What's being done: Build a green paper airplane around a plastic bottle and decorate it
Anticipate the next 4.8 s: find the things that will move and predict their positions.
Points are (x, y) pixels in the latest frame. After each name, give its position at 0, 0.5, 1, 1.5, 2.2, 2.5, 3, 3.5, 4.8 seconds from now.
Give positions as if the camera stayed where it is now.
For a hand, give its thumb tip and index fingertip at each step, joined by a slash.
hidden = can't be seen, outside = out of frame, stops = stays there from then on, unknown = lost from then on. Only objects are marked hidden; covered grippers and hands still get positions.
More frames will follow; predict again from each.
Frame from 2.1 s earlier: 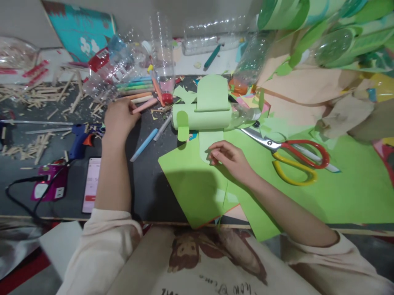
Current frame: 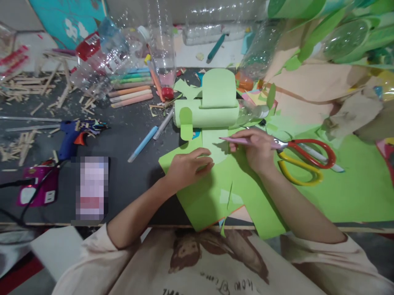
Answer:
light purple marker: (245, 142) (230, 145) (240, 144) (250, 142) (252, 146) (251, 147) (236, 151) (229, 150) (255, 147)
left hand: (211, 164)/(206, 167) (213, 165)/(210, 166) (212, 165)/(210, 166) (210, 166)/(209, 166) (211, 168)/(209, 167) (211, 168)/(210, 166) (212, 168)/(211, 166) (212, 169)/(210, 166) (202, 154)/(203, 153)
right hand: (245, 136)/(232, 139) (217, 143)/(213, 145) (227, 141)/(223, 145) (236, 140)/(235, 145) (233, 142)/(234, 143) (233, 142)/(233, 146) (220, 147)/(219, 146) (215, 147)/(212, 148) (234, 142)/(236, 145)

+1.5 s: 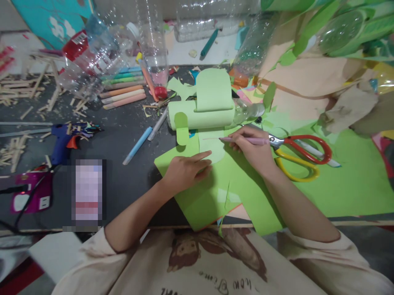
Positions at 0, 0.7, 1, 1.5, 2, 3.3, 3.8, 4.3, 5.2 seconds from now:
light purple marker: (246, 141) (248, 145) (247, 145) (232, 150) (226, 149) (251, 145) (247, 149) (241, 155) (232, 168)
left hand: (207, 165)/(206, 166) (208, 167)/(206, 166) (208, 168)/(207, 166) (209, 168)/(208, 165) (209, 168)/(207, 166) (198, 154)/(200, 153) (198, 155)/(200, 153) stops
right hand: (232, 138)/(231, 144) (229, 141)/(230, 142) (229, 141)/(230, 145) (216, 147)/(215, 146) (211, 147)/(208, 148) (230, 141)/(233, 144) (228, 144)/(229, 150) (222, 151)/(225, 158) (215, 161)/(214, 168)

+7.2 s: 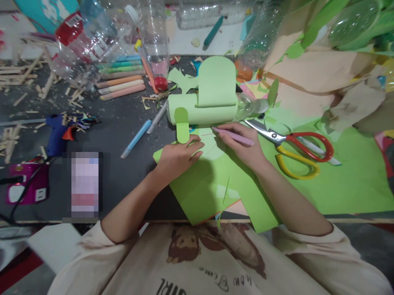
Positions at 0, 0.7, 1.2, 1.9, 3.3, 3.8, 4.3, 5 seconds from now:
light purple marker: (233, 136) (233, 143) (232, 150) (241, 145) (240, 141) (245, 142) (246, 143) (253, 140)
right hand: (218, 135)/(215, 133) (217, 142)/(214, 145) (215, 150)/(216, 156) (219, 144)/(219, 149) (224, 139)/(226, 145) (232, 142)/(233, 150) (233, 144)/(235, 153) (236, 137)/(239, 147)

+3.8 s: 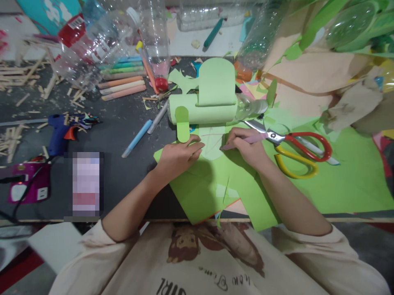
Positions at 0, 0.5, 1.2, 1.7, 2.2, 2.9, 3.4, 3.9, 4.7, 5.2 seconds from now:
light purple marker: (244, 142) (245, 143) (253, 140) (236, 139) (224, 144) (233, 145) (242, 146) (247, 146) (251, 141) (234, 147)
right hand: (231, 142)/(232, 150) (233, 144)/(234, 152) (236, 137)/(238, 147) (222, 134)/(220, 137) (213, 144)/(208, 143) (222, 147)/(216, 148) (225, 148)/(224, 153) (229, 150)/(229, 155) (237, 144)/(235, 147) (217, 146)/(218, 145)

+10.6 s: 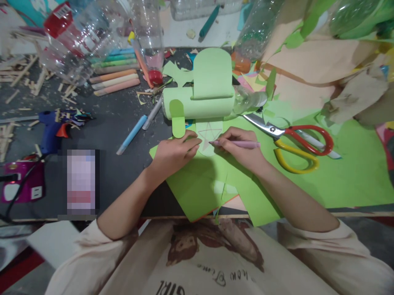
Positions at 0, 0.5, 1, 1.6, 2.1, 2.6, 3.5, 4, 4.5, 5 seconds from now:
light purple marker: (235, 143) (237, 143) (237, 142) (226, 134) (225, 133) (226, 134) (228, 133) stops
right hand: (215, 142)/(220, 148) (216, 142)/(222, 148) (218, 141)/(223, 146) (208, 133)/(210, 135) (208, 133)/(209, 137) (208, 133)/(211, 138) (210, 132)/(214, 137) (210, 131)/(215, 138) (211, 132)/(215, 138) (214, 131)/(217, 137)

